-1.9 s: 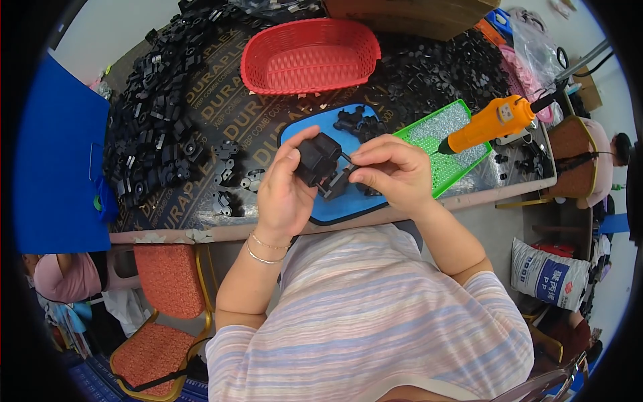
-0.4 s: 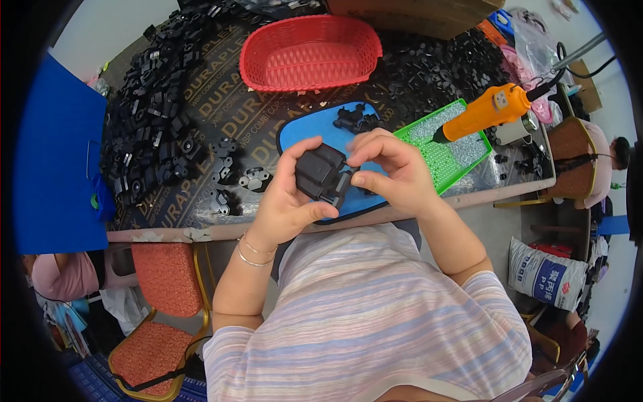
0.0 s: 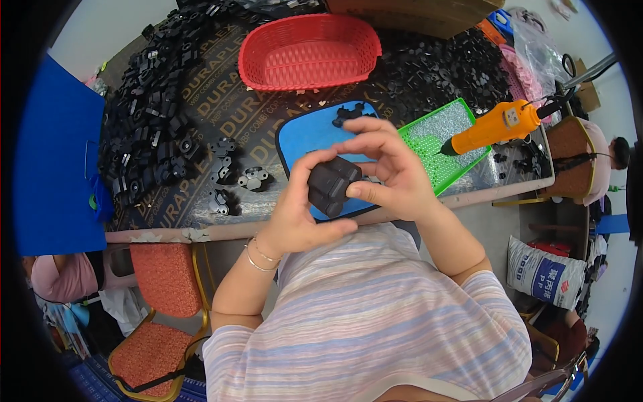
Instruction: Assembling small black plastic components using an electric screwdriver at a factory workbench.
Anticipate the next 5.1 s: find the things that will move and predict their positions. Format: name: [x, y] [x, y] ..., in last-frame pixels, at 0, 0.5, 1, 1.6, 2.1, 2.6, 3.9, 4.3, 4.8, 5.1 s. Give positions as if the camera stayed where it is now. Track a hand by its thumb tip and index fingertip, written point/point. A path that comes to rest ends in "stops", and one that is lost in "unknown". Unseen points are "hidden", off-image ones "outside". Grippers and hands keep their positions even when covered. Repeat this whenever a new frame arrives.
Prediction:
black plastic housing: [333, 185] [330, 181] [363, 155] [347, 147] [338, 158] stops
black plastic housing: hidden hidden [323, 162] [311, 162] stops
black plastic housing: [253, 179] [253, 179] [253, 179] [253, 179] [253, 179] [254, 183] [296, 169] [295, 170] [298, 159] [300, 158]
flat black plastic insert: [344, 116] [344, 116] [344, 116] [344, 116] [344, 116] [342, 117] [320, 169] [321, 169] [323, 172] [302, 198]
left hand: [347, 223]/[331, 152] [338, 203]/[326, 147] [324, 154]/[338, 138] [313, 178]/[312, 147] [302, 183]/[308, 143] [252, 197]/[244, 171] [314, 172]/[286, 171] [312, 174]/[283, 169] [270, 145]/[302, 141] [276, 150]/[305, 143]
right hand: [348, 192]/[345, 149] [350, 194]/[347, 133] [363, 172]/[360, 140] [358, 158]/[348, 133] [364, 170]/[349, 166] [353, 128]/[349, 114] [331, 165]/[322, 147] [332, 167]/[325, 149] [333, 168]/[327, 152] [337, 193]/[316, 195]

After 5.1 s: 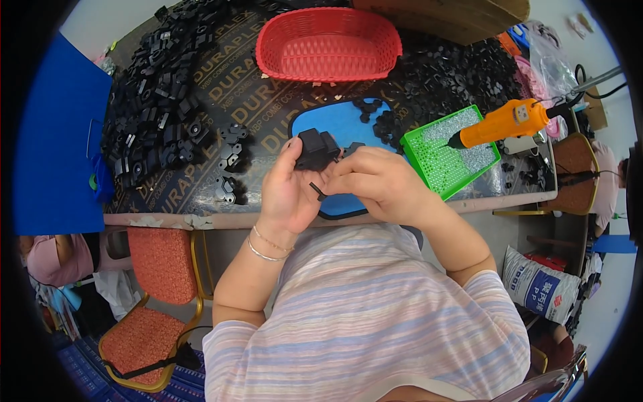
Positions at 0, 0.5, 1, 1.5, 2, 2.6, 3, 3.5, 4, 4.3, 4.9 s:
black plastic housing: [316, 150] [318, 153] [320, 151] [334, 166] [355, 112] [335, 130] stops
black plastic housing: [234, 134] [234, 134] [234, 134] [234, 134] [234, 134] [234, 134] [256, 129] [298, 151] [308, 149] [318, 157] [325, 170]
flat black plastic insert: [318, 191] [318, 182] [327, 172] hidden hidden hidden hidden hidden hidden hidden hidden
flat black plastic insert: hidden hidden hidden hidden hidden hidden [370, 114] [372, 107] [334, 159] [335, 163] hidden
left hand: [291, 140]/[322, 135] [297, 151]/[312, 136] [293, 150]/[311, 132] [327, 179]/[330, 150] [309, 169]/[271, 125] [248, 146]/[222, 122] [269, 138]/[254, 110] [313, 171]/[288, 121] [313, 176]/[310, 123] [314, 181]/[322, 130] [324, 188]/[330, 137]
right hand: [352, 189]/[332, 189] [350, 185]/[332, 180] [346, 173]/[337, 162] [343, 182]/[334, 132] [361, 139]/[362, 102] [369, 120]/[355, 115] [373, 122]/[370, 105] [378, 112]/[371, 101] [369, 159]/[349, 156] [366, 173]/[345, 170] [343, 174]/[333, 151]

